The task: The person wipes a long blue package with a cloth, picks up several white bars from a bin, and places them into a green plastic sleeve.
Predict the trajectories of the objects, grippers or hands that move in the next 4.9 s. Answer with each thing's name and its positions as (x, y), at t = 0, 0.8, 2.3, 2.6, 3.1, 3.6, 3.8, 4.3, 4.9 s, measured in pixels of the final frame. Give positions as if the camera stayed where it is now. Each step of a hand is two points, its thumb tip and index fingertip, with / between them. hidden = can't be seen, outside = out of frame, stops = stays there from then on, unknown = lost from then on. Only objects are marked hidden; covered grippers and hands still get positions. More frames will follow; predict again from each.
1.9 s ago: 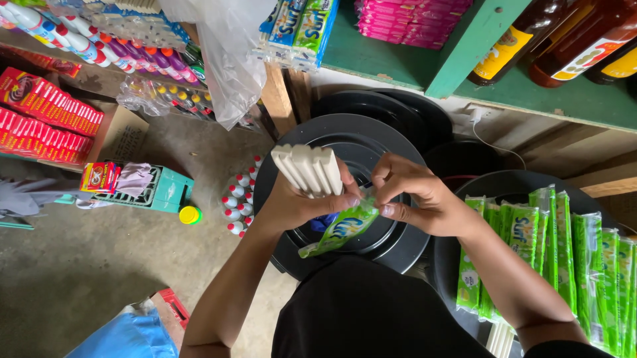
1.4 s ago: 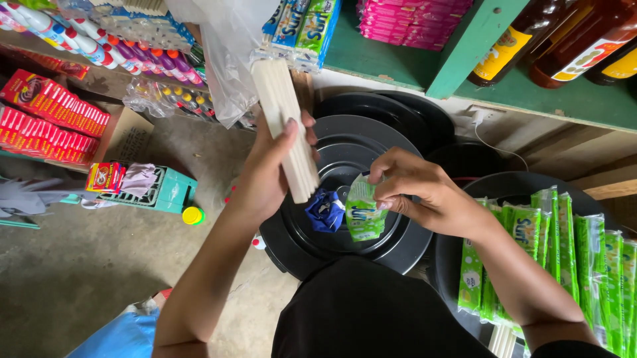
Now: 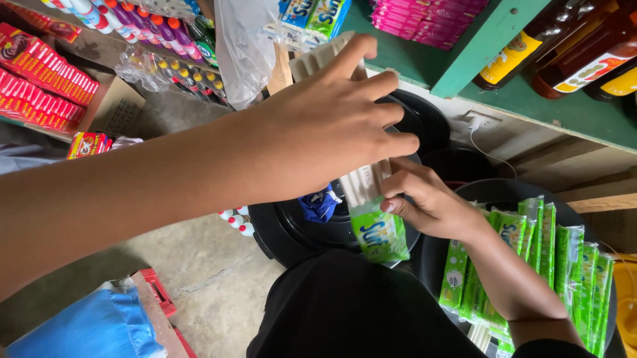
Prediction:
white ridged soap bar: (346, 134) (321, 200) (323, 205) (333, 162) (366, 165) (357, 188) (354, 199) (337, 223) (326, 209)
green Surf plastic sleeve: (378, 229) hidden (406, 192) (392, 195) (387, 208) (385, 211) (364, 231) (389, 216) (376, 232)
left hand: (361, 145)/(384, 141) (311, 222)/(372, 203) (338, 203)/(333, 193) (352, 174)/(344, 161) (377, 171)/(374, 152) (355, 201)/(381, 181) (335, 215)/(378, 186) (324, 240)/(360, 213) (350, 228)/(354, 208)
right hand: (380, 207)/(387, 195) (378, 226)/(348, 213) (403, 187)/(414, 173) (384, 192)/(393, 179) (382, 208)/(393, 185) (423, 189)/(405, 174) (401, 218)/(393, 203) (398, 234)/(413, 221) (401, 261)/(407, 254)

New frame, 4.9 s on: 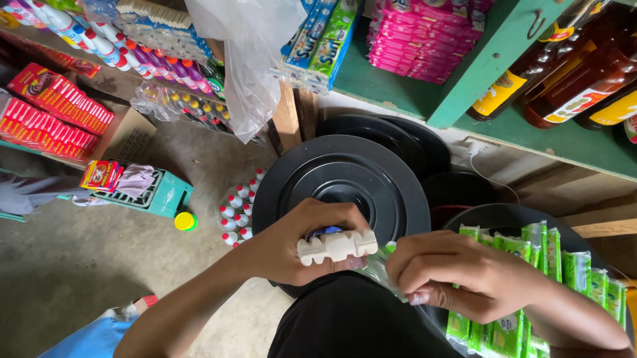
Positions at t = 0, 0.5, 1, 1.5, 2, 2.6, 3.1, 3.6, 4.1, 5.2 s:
white ridged soap bar: (336, 246) (177, 78) (208, 78) (252, 46) (364, 110) (354, 151) (351, 184) (353, 205) (357, 208) (350, 205)
green Surf plastic sleeve: (383, 268) (388, 203) (376, 191) (375, 179) (385, 201) (403, 247) (406, 277) (404, 302) (402, 306) (380, 288)
left hand: (359, 264)/(362, 245) (181, 94)/(147, 46) (228, 88)/(232, 75) (310, 75)/(312, 21) (384, 139)/(383, 56) (367, 184)/(363, 116) (377, 212)/(372, 155) (375, 209)/(376, 163) (382, 208)/(380, 153) (386, 210)/(377, 153)
right hand: (408, 298)/(413, 290) (406, 228)/(400, 220) (406, 222)/(403, 212) (415, 203)/(410, 196) (440, 238)/(426, 226) (455, 274)/(440, 271) (438, 290)/(440, 285) (436, 300)/(431, 298) (436, 289)/(431, 287) (416, 268)/(410, 263)

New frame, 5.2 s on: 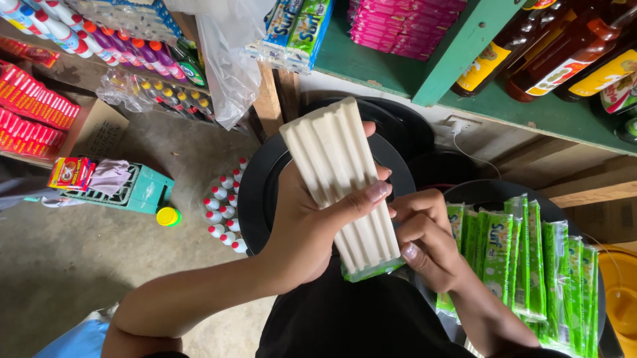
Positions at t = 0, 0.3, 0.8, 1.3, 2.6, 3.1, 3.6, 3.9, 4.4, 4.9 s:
white ridged soap bar: (340, 187) (343, 192) (347, 187) (380, 184) (396, 130) (377, 137) (384, 142) (389, 143) (413, 137) (433, 132)
green Surf plastic sleeve: (373, 270) (372, 274) (374, 272) (382, 280) (396, 238) (372, 227) (375, 217) (382, 218) (385, 214) (389, 210)
left hand: (378, 190)/(365, 131) (378, 193)/(367, 136) (388, 201)/(373, 145) (411, 210)/(399, 205) (408, 198)/(384, 112) (388, 189)/(359, 117) (383, 200)/(376, 161) (373, 206)/(385, 196) (385, 199)/(385, 195) (393, 200)/(392, 193)
right hand: (409, 247)/(402, 242) (400, 250)/(395, 247) (399, 245)/(399, 240) (413, 242)/(405, 230) (412, 167)/(404, 141) (408, 146)/(371, 148) (411, 151)/(358, 164) (425, 148)/(360, 157) (433, 154)/(381, 144) (439, 155)/(402, 133)

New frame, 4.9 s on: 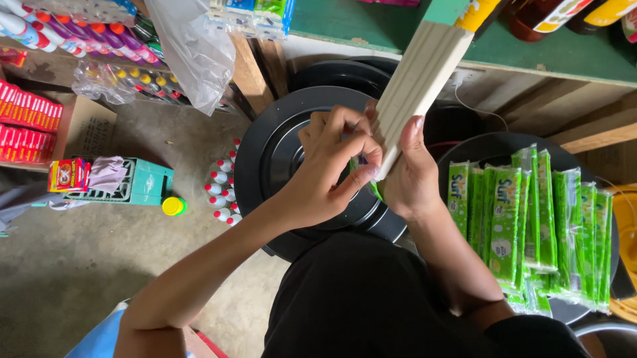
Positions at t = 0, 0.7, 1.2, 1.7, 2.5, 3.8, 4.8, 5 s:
white ridged soap bar: (415, 94) (448, 83) (440, 62) (391, 68) (403, 45) (235, 43) (286, 50) (295, 52)
green Surf plastic sleeve: (375, 187) (381, 179) (382, 172) (392, 177) hidden (296, 106) (266, 128) (264, 151)
left hand: (378, 176)/(376, 168) (377, 156)/(375, 135) (370, 136)/(368, 124) (374, 158)/(383, 107) (408, 113)/(400, 73) (287, 79)/(277, 50) (270, 75)/(252, 43) (276, 89)/(264, 70)
right hand: (423, 121)/(383, 100) (424, 104)/(439, 72) (382, 93)/(449, 64) (351, 110)/(410, 29) (360, 136)/(347, 83) (275, 112)/(274, 41) (283, 92)/(275, 76) (295, 77)/(284, 55)

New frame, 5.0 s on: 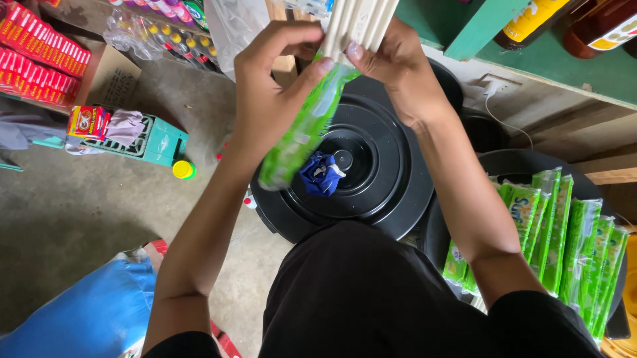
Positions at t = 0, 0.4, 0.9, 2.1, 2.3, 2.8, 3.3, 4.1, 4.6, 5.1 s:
white ridged soap bar: (358, 25) (364, 34) (363, 41) (343, 31) (346, 18) (365, 12) outside outside outside outside
green Surf plastic sleeve: (305, 127) (303, 136) (319, 130) (344, 144) (347, 138) (394, 150) (381, 124) (401, 131) (398, 128) (400, 156)
left hand: (331, 63)/(322, 39) (362, 78)/(356, 63) (374, 69)/(375, 59) (356, 49)/(357, 24) (360, 48)/(353, 3) (376, 41)/outside (368, 5)/outside (398, 58)/(424, 19) (393, 50)/(398, 47) (393, 79)/(390, 76)
right hand: (351, 52)/(342, 27) (384, 34)/(366, 20) outside (373, 64)/(391, 59) (391, 57)/(397, 56) (414, 17)/(421, 18) (391, 53)/(391, 4) (455, 44)/outside (466, 46)/outside (482, 122)/(444, 97)

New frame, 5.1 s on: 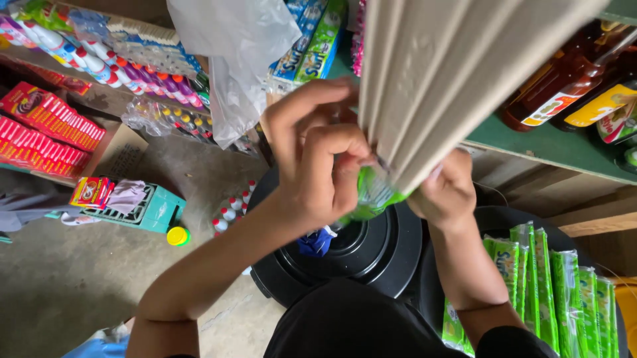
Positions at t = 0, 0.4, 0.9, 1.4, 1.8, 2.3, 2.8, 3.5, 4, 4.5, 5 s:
white ridged soap bar: (448, 75) (382, 94) (389, 105) (483, 89) (524, 84) (503, 212) (373, 226) (337, 231) stops
green Surf plastic sleeve: (373, 194) (375, 243) (379, 247) (374, 243) (413, 274) (409, 192) (423, 209) (385, 250) (392, 243) (411, 149) (463, 159)
left hand: (360, 137)/(358, 135) (361, 174)/(343, 173) (362, 175)/(355, 171) (368, 164)/(358, 165) (397, 163)/(369, 175) (410, 195)/(391, 179) (384, 132)/(377, 126) (343, 247)/(312, 233) (322, 272)/(311, 245) (332, 275)/(321, 263) (353, 177)/(361, 174)
right hand: (435, 169)/(407, 153) (399, 219)/(400, 164) (380, 217)/(395, 206) (410, 180)/(427, 188) (416, 225)/(444, 225) (463, 193)/(500, 178) (496, 138)/(529, 131) (400, 219)/(399, 211) (411, 209)/(394, 202) (468, 119)/(430, 108) (550, 123)/(549, 106)

